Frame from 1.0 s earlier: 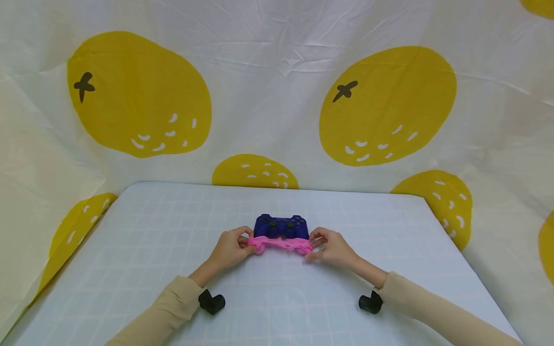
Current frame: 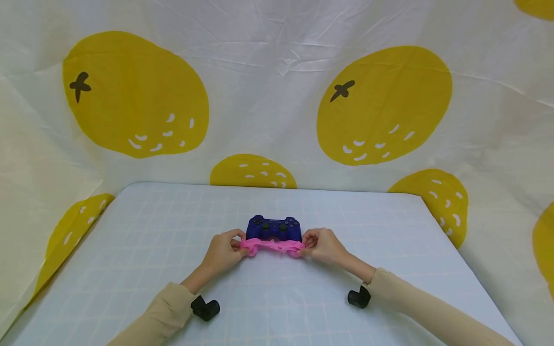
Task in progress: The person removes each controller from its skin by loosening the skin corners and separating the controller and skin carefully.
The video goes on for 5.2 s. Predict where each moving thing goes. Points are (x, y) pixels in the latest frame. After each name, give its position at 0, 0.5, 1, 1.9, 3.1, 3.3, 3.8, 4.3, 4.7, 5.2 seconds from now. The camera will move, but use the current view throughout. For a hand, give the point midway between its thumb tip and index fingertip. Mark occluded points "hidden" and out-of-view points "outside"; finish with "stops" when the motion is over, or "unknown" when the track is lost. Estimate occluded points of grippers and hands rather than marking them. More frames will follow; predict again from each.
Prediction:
pink silicone controller skin: (273, 246) (270, 246) (269, 247) (269, 248) (275, 251) (275, 251) (275, 252) (276, 257) stops
left hand: (246, 250) (243, 251) (240, 252) (241, 251) (252, 255) (252, 256) (253, 258) (255, 263) stops

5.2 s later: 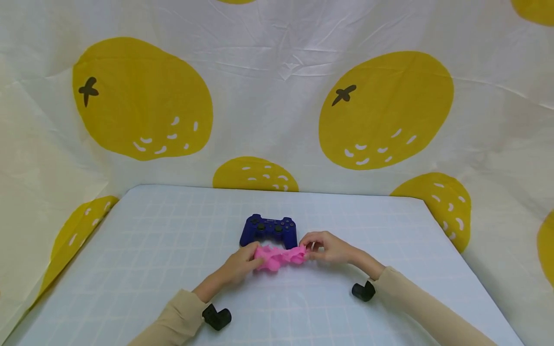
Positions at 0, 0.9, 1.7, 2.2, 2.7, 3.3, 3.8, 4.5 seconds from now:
pink silicone controller skin: (280, 257) (281, 252) (279, 259) (280, 260) (280, 262) (282, 268) (285, 274) (281, 273)
left hand: (261, 263) (265, 255) (260, 255) (258, 258) (258, 264) (255, 267) (266, 273) (265, 274)
right hand: (301, 257) (296, 256) (298, 254) (299, 253) (298, 253) (302, 262) (310, 271) (306, 275)

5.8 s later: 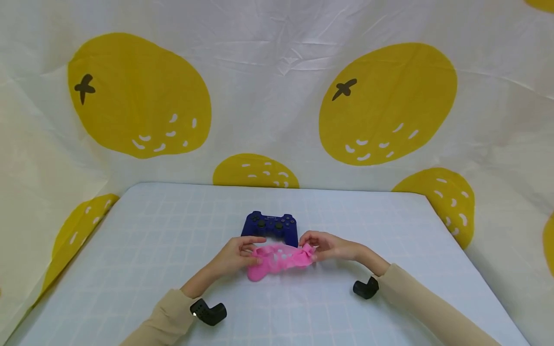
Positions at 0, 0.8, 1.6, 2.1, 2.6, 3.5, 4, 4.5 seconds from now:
left hand: (262, 254) (264, 262) (263, 254) (261, 246) (265, 246) (258, 244) (268, 242) (284, 252)

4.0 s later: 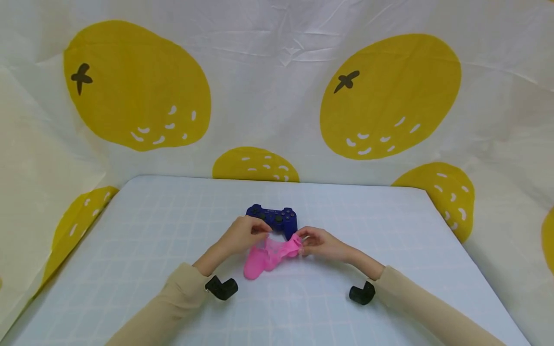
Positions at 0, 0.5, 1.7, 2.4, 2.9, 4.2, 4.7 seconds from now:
left hand: (268, 236) (284, 246) (280, 240) (274, 238) (270, 239) (250, 257) (251, 251)
right hand: (295, 247) (296, 246) (290, 252) (296, 259) (302, 270) (298, 258) (304, 255)

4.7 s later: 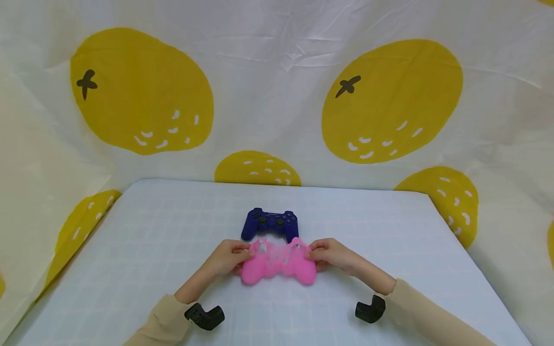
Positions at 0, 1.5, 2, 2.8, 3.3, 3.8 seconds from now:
pink silicone controller skin: (279, 261) (333, 234) stops
left hand: (252, 255) (307, 227) (314, 223) (312, 230) (284, 222) (250, 212)
right hand: (306, 260) (359, 232) (360, 228) (360, 227) (351, 220) (327, 217)

